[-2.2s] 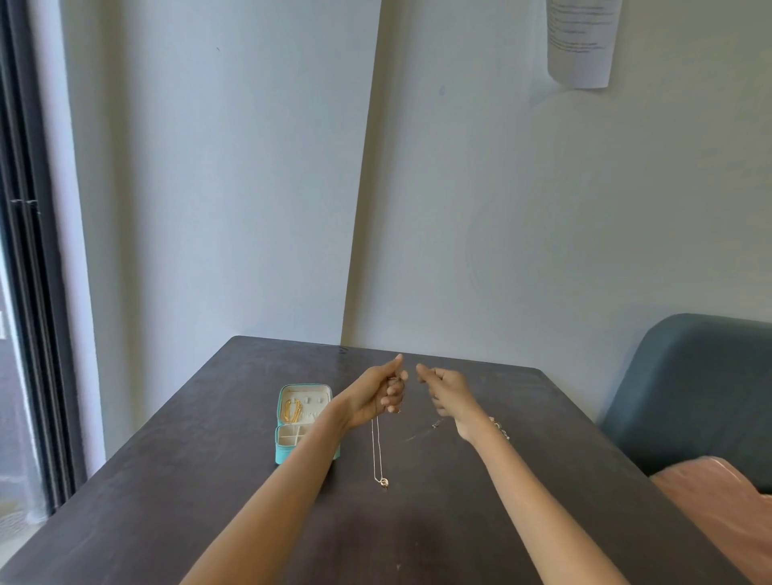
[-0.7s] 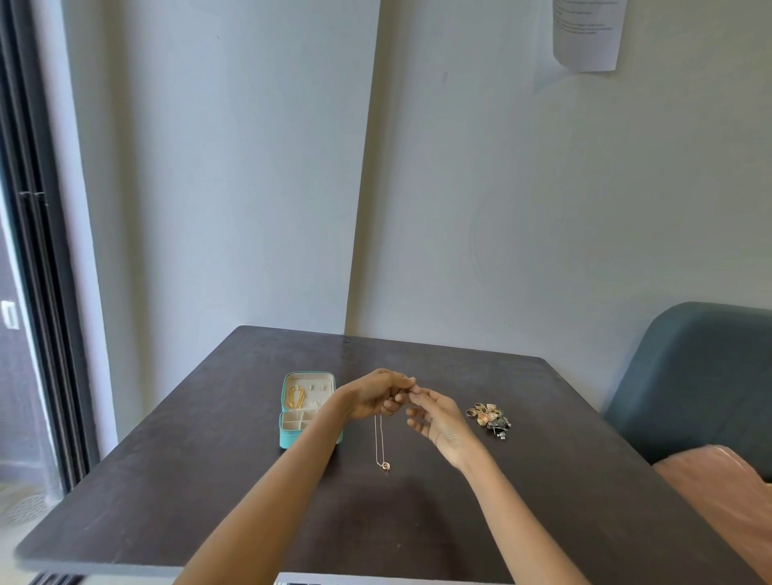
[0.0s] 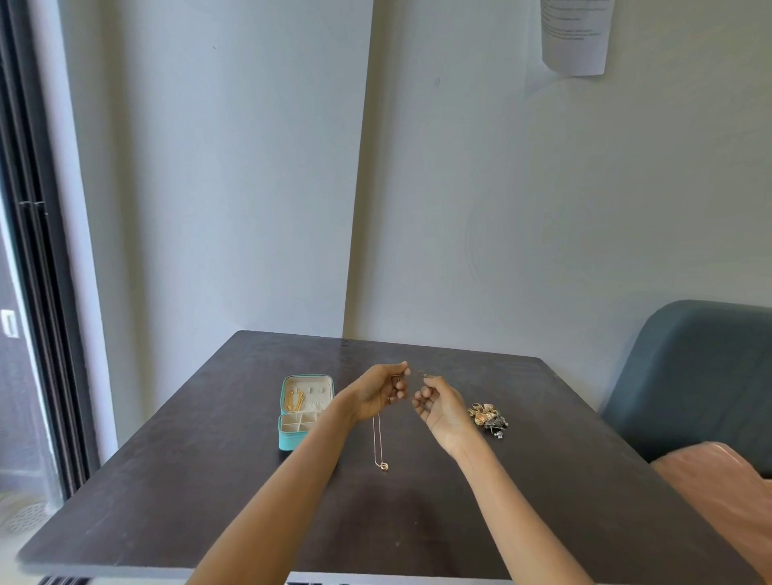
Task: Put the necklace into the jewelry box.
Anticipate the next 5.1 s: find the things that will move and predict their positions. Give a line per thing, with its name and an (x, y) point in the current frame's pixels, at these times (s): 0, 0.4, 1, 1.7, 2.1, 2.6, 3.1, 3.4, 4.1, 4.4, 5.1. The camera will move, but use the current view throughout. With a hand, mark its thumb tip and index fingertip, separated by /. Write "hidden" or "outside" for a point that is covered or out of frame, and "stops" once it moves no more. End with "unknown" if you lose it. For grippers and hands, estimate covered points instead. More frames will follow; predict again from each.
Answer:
thin silver-toned necklace with small pendant: (415, 375) (422, 375) (419, 403) (420, 402) (431, 387) (419, 390) (417, 394) (407, 396) (397, 395) (378, 393) (338, 380)
left hand: (405, 366)/(408, 377) (405, 375)/(418, 373) (410, 381)/(403, 372) (429, 381)/(430, 372) (424, 368)/(430, 361) (425, 373)/(423, 365) (420, 372)/(417, 365) (415, 372)/(410, 365) (401, 374)/(394, 366) (353, 362)/(352, 357) (287, 394)/(284, 387)
right hand: (423, 382)/(426, 383) (431, 385)/(439, 380) (419, 416)/(418, 410) (421, 387)/(420, 394) (429, 394)/(429, 398) (438, 386)/(436, 368) (423, 385)/(424, 367) (410, 386)/(414, 370) (405, 375)/(402, 384) (380, 371)/(377, 380) (342, 363)/(339, 368)

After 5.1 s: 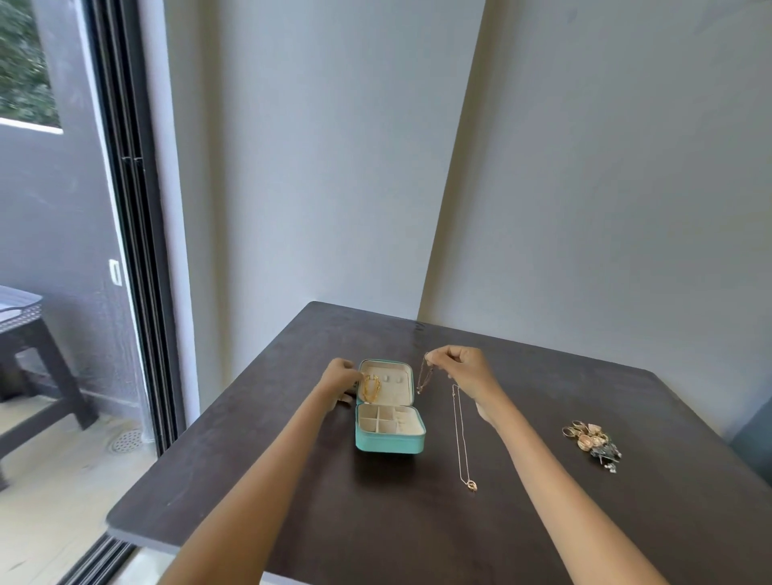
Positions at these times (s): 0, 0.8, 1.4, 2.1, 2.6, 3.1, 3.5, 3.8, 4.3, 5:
thin silver-toned necklace with small pendant: (423, 376) (397, 396) stops
left hand: (361, 379)/(359, 371) (369, 377)/(367, 365) (368, 379)/(368, 365) (370, 380)/(368, 360) (372, 380)/(373, 361) stops
right hand: (429, 358)/(426, 363) (398, 373)/(397, 378) (398, 359)/(398, 367) (405, 382)/(404, 377) (416, 376)/(410, 375) (406, 380)/(407, 377) (412, 378)/(412, 374) (416, 375)/(410, 374) (405, 372)/(406, 368) (408, 381)/(404, 374)

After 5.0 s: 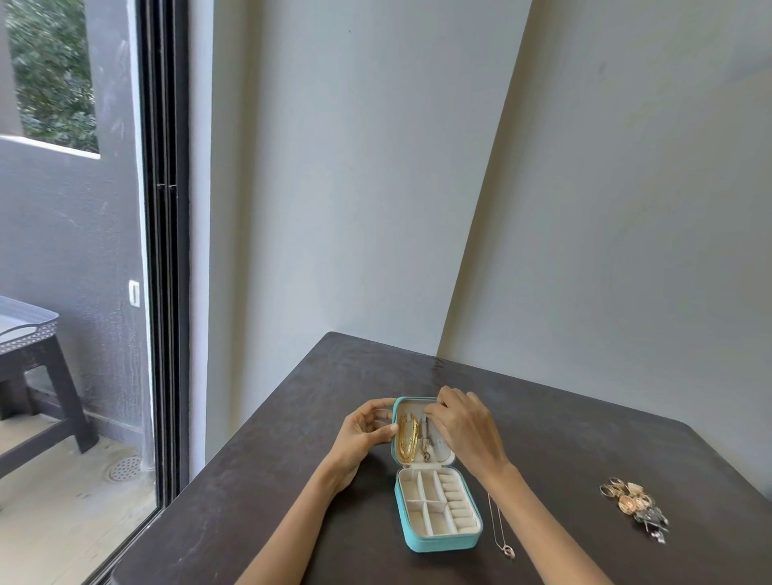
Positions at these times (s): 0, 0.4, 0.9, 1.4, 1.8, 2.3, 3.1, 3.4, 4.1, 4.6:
rose-gold necklace with round pendant: (498, 528) (498, 528) (498, 528) (498, 528) (498, 528) (498, 528) (498, 528) (498, 528) (498, 528) (505, 501)
left hand: (399, 428)/(400, 406) (398, 429)/(401, 405) (398, 431)/(403, 405) (398, 431)/(403, 404) (397, 428)/(401, 404) (397, 431)/(396, 407) (396, 430)/(398, 410) (394, 429)/(398, 416) (395, 414)/(395, 403) (460, 404)/(472, 400)
right hand: (435, 426)/(432, 419) (446, 441)/(444, 431) (440, 471)/(429, 454) (442, 472)/(428, 464) (441, 479)/(428, 469) (447, 474)/(432, 474) (446, 464)/(431, 455) (468, 460)/(462, 443) (487, 455)/(471, 459) (489, 460)/(491, 465)

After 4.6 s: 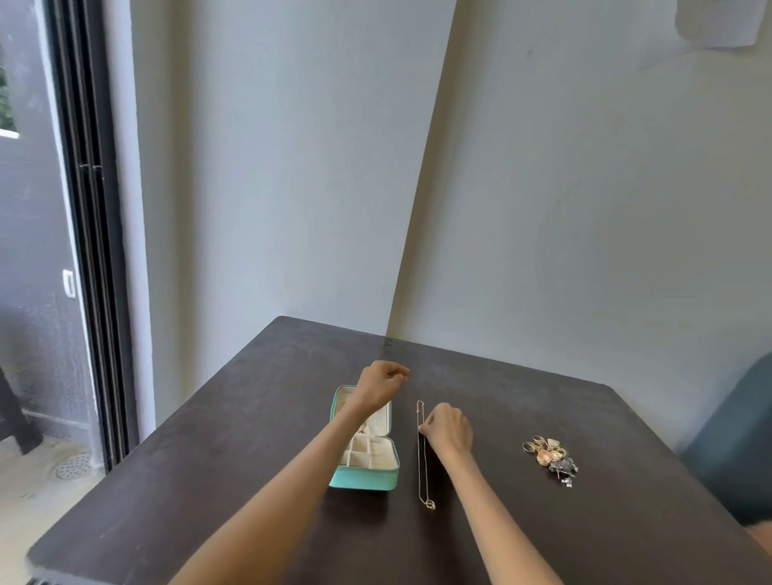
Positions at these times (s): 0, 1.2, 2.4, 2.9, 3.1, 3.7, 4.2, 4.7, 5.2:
rose-gold necklace with round pendant: (423, 458) (436, 473) (483, 484) (446, 435) (429, 435) (449, 451) (455, 452) (442, 445) (441, 439)
left hand: (395, 377)/(407, 372) (435, 359)/(442, 377) (452, 389)/(459, 406) (436, 368)/(444, 385) (419, 373)/(431, 378) (454, 408)/(453, 440) (463, 418)/(461, 448) (443, 416)/(454, 430) (444, 409)/(453, 425)
right hand: (425, 427)/(426, 431) (475, 427)/(471, 431) (449, 386)/(446, 409) (450, 415)/(446, 434) (434, 433)/(426, 446) (453, 410)/(453, 441) (464, 424)/(446, 442) (448, 440)/(432, 448) (440, 430)/(429, 434)

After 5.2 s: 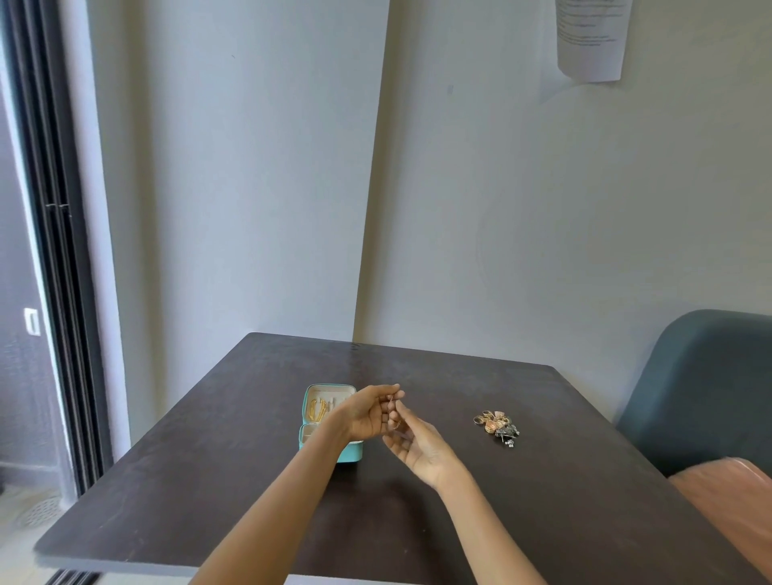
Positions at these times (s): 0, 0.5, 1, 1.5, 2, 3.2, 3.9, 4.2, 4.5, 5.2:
rose-gold necklace with round pendant: (394, 413) (407, 406) (394, 404) (407, 393) (399, 375) (413, 377) (412, 383) (407, 383) (405, 385) (400, 389)
left hand: (398, 390)/(405, 401) (401, 386)/(405, 395) (392, 376)/(391, 389) (397, 374)/(410, 399) (389, 369)/(389, 378) (408, 360)/(410, 361) (409, 368)/(408, 362) (411, 372)/(414, 368) (407, 367)/(408, 368) (407, 365)/(407, 369)
right hand: (394, 406)/(386, 411) (412, 401)/(407, 408) (400, 401)/(389, 403) (414, 372)/(411, 382) (410, 357)/(418, 370) (414, 359)/(410, 364) (414, 366)/(410, 370) (412, 365)/(410, 371) (418, 370)/(414, 377) (400, 372)/(403, 356)

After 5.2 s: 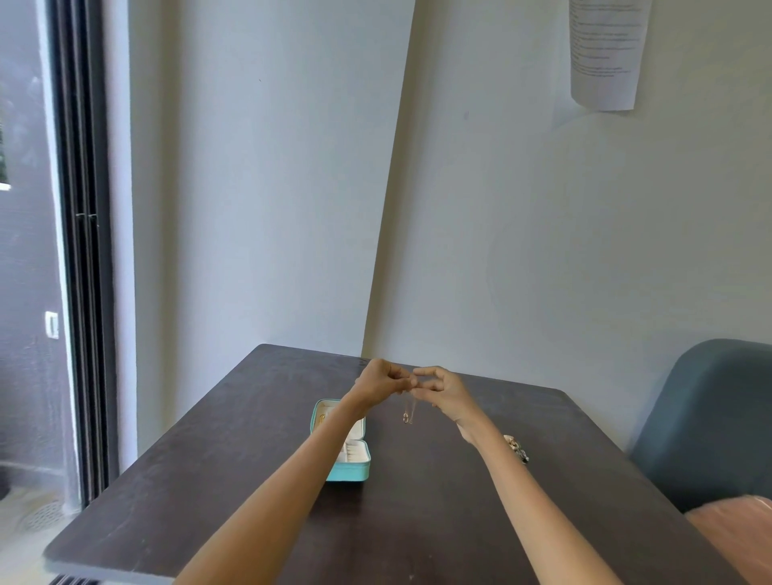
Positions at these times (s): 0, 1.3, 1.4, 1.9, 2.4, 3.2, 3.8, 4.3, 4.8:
rose-gold necklace with round pendant: (409, 408) (403, 409) (401, 410) (374, 410) (360, 409) (356, 425) stops
left hand: (416, 384)/(416, 388) (410, 393)/(405, 382) (407, 393)/(401, 383) (356, 386)/(352, 386) (321, 411)/(317, 416) (319, 410)/(325, 406) stops
right hand: (409, 391)/(413, 375) (409, 389)/(409, 391) (405, 389)/(405, 393) (377, 392)/(376, 398) (363, 392)/(360, 398) (356, 403)/(357, 408) (355, 397)/(357, 400) (364, 413)/(363, 409) (359, 405)/(362, 402)

